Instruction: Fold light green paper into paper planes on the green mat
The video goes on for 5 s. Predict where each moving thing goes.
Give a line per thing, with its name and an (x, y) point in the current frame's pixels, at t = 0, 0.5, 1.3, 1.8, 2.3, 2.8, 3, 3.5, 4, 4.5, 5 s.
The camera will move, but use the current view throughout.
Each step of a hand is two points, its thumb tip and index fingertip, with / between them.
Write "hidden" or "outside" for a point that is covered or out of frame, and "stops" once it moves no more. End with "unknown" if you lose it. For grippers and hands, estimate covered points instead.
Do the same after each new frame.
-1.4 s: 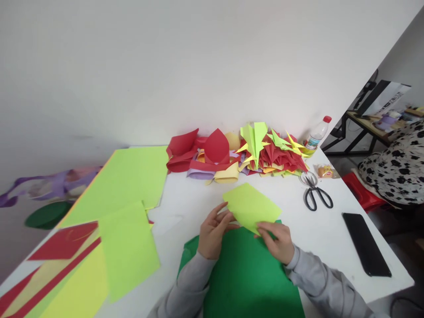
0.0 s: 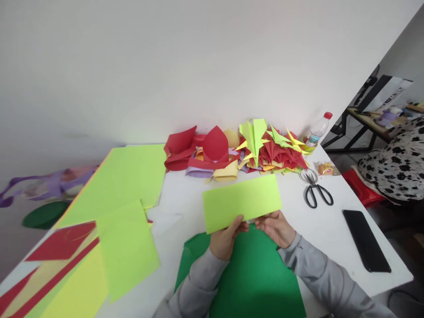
folded light green paper: (242, 202) (251, 210) (245, 209) (249, 206) (258, 198) (260, 197) (260, 197) (261, 197) (243, 213) (240, 213) (231, 211)
left hand: (245, 217)/(245, 223) (253, 227)/(250, 242) (249, 224)/(245, 242) (245, 222)/(238, 242) (235, 220)/(230, 232) (232, 219)/(224, 229) (233, 219)/(224, 229) (239, 222)/(232, 231) (248, 222)/(246, 243) (245, 220)/(240, 243) (238, 219)/(231, 242)
right hand: (263, 220)/(257, 219) (251, 229)/(254, 235) (248, 226)/(253, 229) (249, 222)/(254, 229) (257, 215)/(263, 224) (260, 213)/(266, 223) (260, 214)/(266, 223) (258, 213)/(260, 221) (246, 231)/(250, 232) (247, 229)/(249, 227) (255, 221)/(258, 220)

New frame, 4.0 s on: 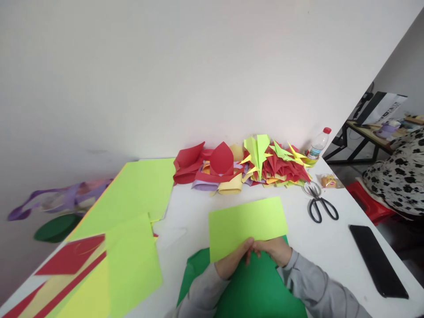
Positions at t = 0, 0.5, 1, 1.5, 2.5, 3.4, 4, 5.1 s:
folded light green paper: (247, 227) (244, 227) (235, 225) (229, 223) (245, 228) (264, 208) (252, 217) (255, 244)
left hand: (253, 237)/(250, 260) (249, 235)/(244, 259) (243, 234)/(235, 258) (236, 231)/(229, 256) (255, 241)/(254, 263) (232, 230)/(228, 237) (246, 231)/(248, 243) (241, 235)/(242, 240)
right hand: (250, 246)/(254, 247) (251, 244)/(253, 243) (259, 235)/(262, 235) (268, 225)/(273, 228) (252, 243)/(254, 251) (269, 222)/(271, 231) (255, 238)/(257, 251) (282, 212)/(272, 216)

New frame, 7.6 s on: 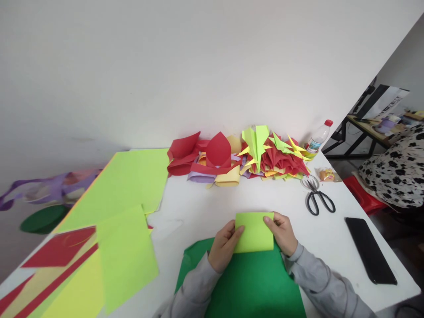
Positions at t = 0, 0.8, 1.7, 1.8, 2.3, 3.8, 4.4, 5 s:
folded light green paper: (254, 232) (252, 238) (252, 249) (253, 254) (255, 260) (253, 264) (253, 258) (249, 246)
left hand: (244, 226)/(249, 226) (239, 224)/(242, 230) (241, 230)/(245, 240) (244, 232)/(246, 246) (247, 238)/(247, 253) (248, 240)/(255, 241) (244, 236)/(249, 240) (236, 230)/(241, 230)
right hand: (264, 218)/(260, 222) (263, 219)/(259, 224) (259, 225)/(258, 226) (257, 231)/(257, 231) (258, 242)/(257, 240) (256, 241)/(256, 244) (263, 236)/(257, 238) (259, 234)/(259, 237)

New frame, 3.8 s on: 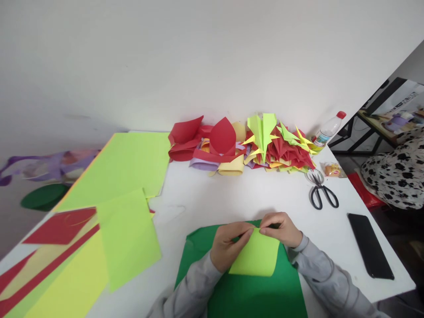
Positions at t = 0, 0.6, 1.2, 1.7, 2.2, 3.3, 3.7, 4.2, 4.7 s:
folded light green paper: (256, 254) (256, 248) (252, 237) (258, 251) (260, 262) (259, 254) (259, 255) (260, 254) (256, 244)
left hand: (252, 230)/(258, 232) (248, 226)/(252, 230) (240, 220)/(244, 220) (250, 228)/(258, 229) (253, 238)/(265, 233) (253, 230)/(255, 235) (253, 232)/(255, 238) (254, 232)/(253, 233) (253, 229)/(246, 228)
right hand: (259, 232)/(259, 234) (267, 228)/(260, 229) (262, 225)/(262, 227) (260, 230)/(258, 228) (260, 233)/(258, 235) (262, 225)/(262, 230) (263, 226)/(263, 230) (264, 225)/(264, 228) (268, 221)/(264, 225)

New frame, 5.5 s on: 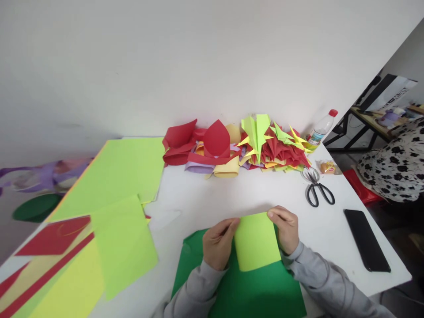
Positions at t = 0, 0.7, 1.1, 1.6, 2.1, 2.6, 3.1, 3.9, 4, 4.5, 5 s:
folded light green paper: (256, 241) (256, 237) (258, 231) (259, 227) (261, 221) (259, 220) (258, 219) (262, 216) (262, 216) (266, 214) (264, 212)
left hand: (238, 220)/(239, 222) (240, 221)/(245, 224) (242, 219)/(242, 231) (244, 219)/(241, 232) (245, 218)/(244, 226) (248, 218)/(245, 227) (249, 219)/(246, 226) (253, 227)/(248, 230) (254, 226)/(248, 233) (254, 227)/(248, 240) (250, 223)/(242, 237)
right hand: (268, 212)/(266, 218) (266, 212)/(263, 217) (271, 207)/(267, 211) (272, 205)/(269, 207) (274, 202)/(272, 203) (274, 201)/(271, 203) (274, 201)/(271, 202) (276, 199)/(273, 200) stops

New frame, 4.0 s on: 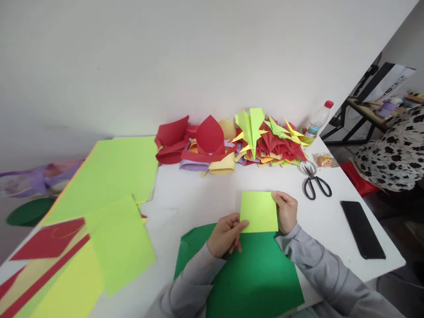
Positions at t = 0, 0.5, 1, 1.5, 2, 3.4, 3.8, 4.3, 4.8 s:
folded light green paper: (259, 211) (262, 209) (260, 207) (250, 244) (253, 261) (266, 240) (265, 241) (256, 263) (253, 265)
left hand: (250, 221)/(246, 228) (250, 222)/(245, 234) (246, 218)/(239, 232) (245, 221)/(240, 231) (253, 231)/(243, 242) (242, 228)/(236, 240) (240, 227)/(234, 240) (252, 234)/(246, 243) (252, 232)/(249, 241)
right hand: (273, 193)/(270, 195) (275, 192)/(274, 193) (275, 192)/(273, 194) (263, 203)/(258, 212) (250, 230)/(254, 234) (266, 205)/(270, 210) (265, 204)/(270, 210) (251, 223)/(256, 229) (249, 232)/(256, 236)

